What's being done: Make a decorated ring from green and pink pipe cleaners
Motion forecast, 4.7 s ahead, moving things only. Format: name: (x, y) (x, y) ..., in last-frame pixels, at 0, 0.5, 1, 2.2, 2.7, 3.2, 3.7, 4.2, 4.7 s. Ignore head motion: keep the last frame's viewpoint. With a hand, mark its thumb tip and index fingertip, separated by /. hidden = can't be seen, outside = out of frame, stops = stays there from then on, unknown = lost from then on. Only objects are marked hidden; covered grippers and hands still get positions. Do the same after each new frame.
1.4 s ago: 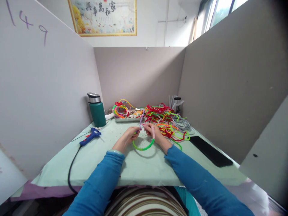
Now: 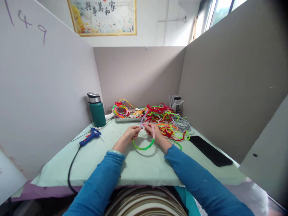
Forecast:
right hand: (145, 126)/(145, 129) (145, 125)/(145, 129) (144, 126)/(144, 129) (142, 129)/(139, 130) (142, 130)/(142, 131) (141, 132)/(141, 132) (142, 129)/(142, 130) (142, 127)/(142, 129) (142, 128)/(142, 127)

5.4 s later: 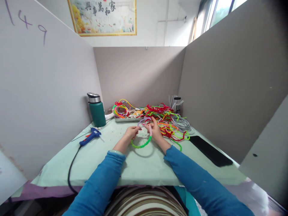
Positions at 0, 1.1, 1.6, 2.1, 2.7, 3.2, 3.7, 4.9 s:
right hand: (145, 126)/(149, 118) (145, 125)/(142, 124) (146, 123)/(141, 125) (146, 123)/(141, 127) (144, 124)/(141, 127) (141, 128)/(140, 128) (144, 126)/(143, 131) (144, 125)/(143, 130)

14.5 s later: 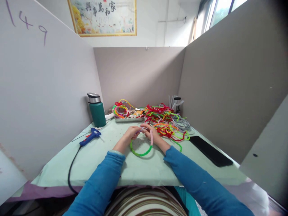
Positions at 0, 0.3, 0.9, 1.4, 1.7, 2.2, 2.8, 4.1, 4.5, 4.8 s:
right hand: (143, 131)/(141, 127) (142, 130)/(141, 130) (142, 130)/(141, 132) (143, 129)/(144, 134) (141, 131)/(142, 133) (141, 131)/(141, 131) (141, 131)/(141, 131) (141, 132)/(140, 129) (143, 131)/(140, 126) (143, 130)/(141, 129)

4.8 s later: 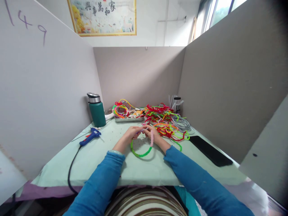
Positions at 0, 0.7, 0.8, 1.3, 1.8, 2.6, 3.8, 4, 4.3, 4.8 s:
right hand: (143, 130)/(141, 129) (143, 129)/(142, 132) (142, 130)/(142, 132) (142, 130)/(142, 132) (141, 131)/(142, 132) (142, 130)/(142, 132) (143, 127)/(144, 135) stops

